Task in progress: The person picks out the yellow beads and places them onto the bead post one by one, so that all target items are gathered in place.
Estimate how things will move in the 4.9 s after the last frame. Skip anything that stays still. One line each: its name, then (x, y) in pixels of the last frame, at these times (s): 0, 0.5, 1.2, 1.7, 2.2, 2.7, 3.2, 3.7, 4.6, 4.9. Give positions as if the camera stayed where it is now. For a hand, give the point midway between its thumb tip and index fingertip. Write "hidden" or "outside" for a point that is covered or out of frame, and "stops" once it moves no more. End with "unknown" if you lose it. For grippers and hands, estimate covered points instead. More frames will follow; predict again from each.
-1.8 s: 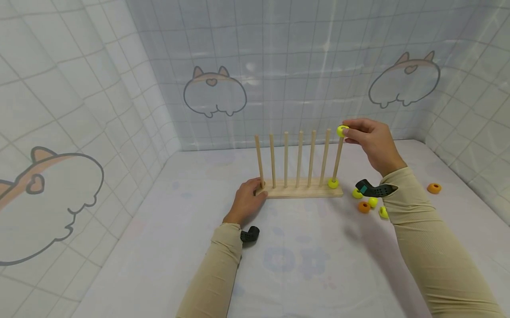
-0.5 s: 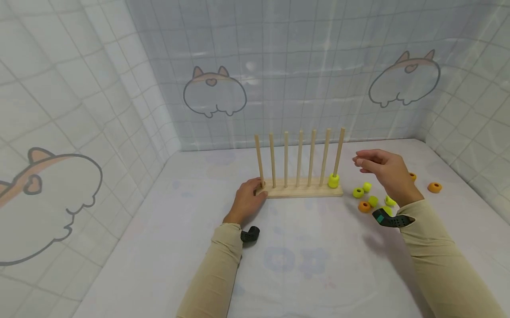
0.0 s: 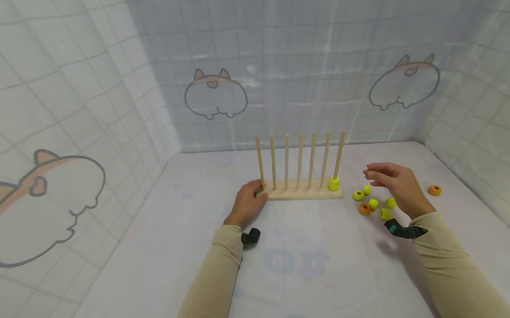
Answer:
yellow bead: hidden (397, 195) (397, 195) (397, 195) (397, 194) (397, 194) (397, 194) (400, 191) (404, 188) (404, 187)
right hand: (363, 170) (378, 177) (401, 182) (400, 187) (395, 191) (393, 193) (393, 192) (395, 188) (400, 183) (400, 183)

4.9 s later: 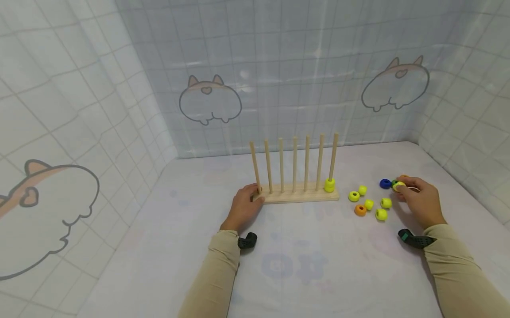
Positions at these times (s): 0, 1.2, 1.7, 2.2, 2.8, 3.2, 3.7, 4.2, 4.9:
yellow bead: (398, 186) (395, 183) (391, 182) (385, 182) (381, 182) (378, 183) (378, 180) (365, 175) (356, 168)
right hand: (394, 183) (391, 180) (387, 180) (381, 179) (376, 180) (373, 181) (373, 176) (362, 172) (350, 165)

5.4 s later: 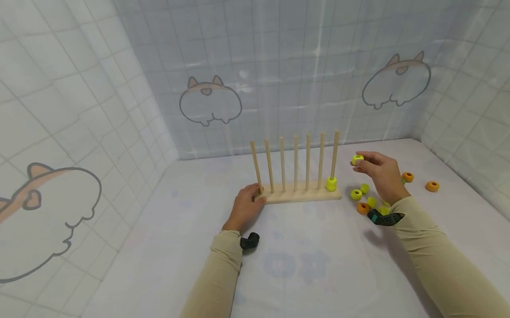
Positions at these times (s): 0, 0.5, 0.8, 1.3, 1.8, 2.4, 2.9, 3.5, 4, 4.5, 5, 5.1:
yellow bead: (358, 160) (354, 157) (353, 156) (350, 152) (348, 147) (348, 142) (348, 134) (346, 128) (345, 124) (341, 125) stops
right hand: (351, 158) (347, 154) (345, 154) (344, 149) (342, 144) (342, 138) (341, 131) (340, 124) (338, 120) (334, 121) stops

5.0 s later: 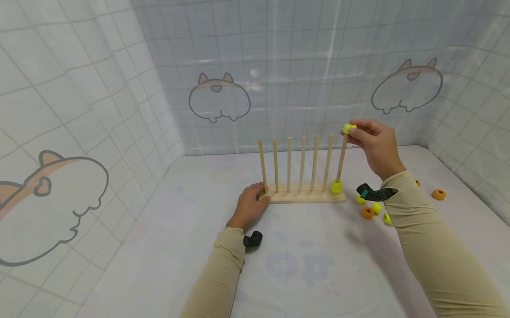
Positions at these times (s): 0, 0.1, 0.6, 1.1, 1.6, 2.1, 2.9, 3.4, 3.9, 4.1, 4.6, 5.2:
yellow bead: (349, 129) (348, 129) (348, 131) (347, 131) (347, 132) (345, 134) (345, 137) (338, 179) stops
right hand: (343, 126) (343, 126) (341, 128) (340, 129) (340, 129) (340, 130) (339, 130) (344, 134) (355, 154) (360, 161) (372, 172) (386, 182)

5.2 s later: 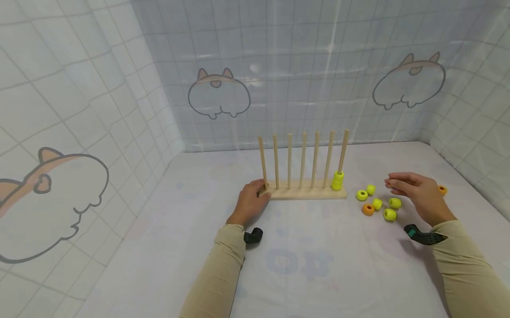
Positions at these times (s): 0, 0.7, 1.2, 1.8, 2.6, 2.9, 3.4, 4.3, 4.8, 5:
yellow bead: (395, 203) (395, 203) (395, 203) (394, 203) (393, 200) (394, 198) (396, 193) (394, 192) stops
right hand: (387, 179) (395, 189) (392, 197) (387, 201) (388, 198) (389, 195) (390, 191) (386, 191) stops

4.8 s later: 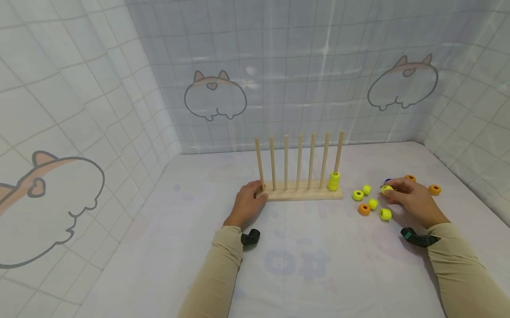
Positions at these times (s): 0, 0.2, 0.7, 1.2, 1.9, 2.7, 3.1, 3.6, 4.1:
yellow bead: (386, 190) (387, 190) (385, 188) (383, 187) (384, 182) (372, 172) (363, 166) (361, 161) (355, 158)
right hand: (380, 190) (380, 189) (379, 188) (376, 187) (379, 180) (366, 169) (357, 163) (353, 159) (347, 156)

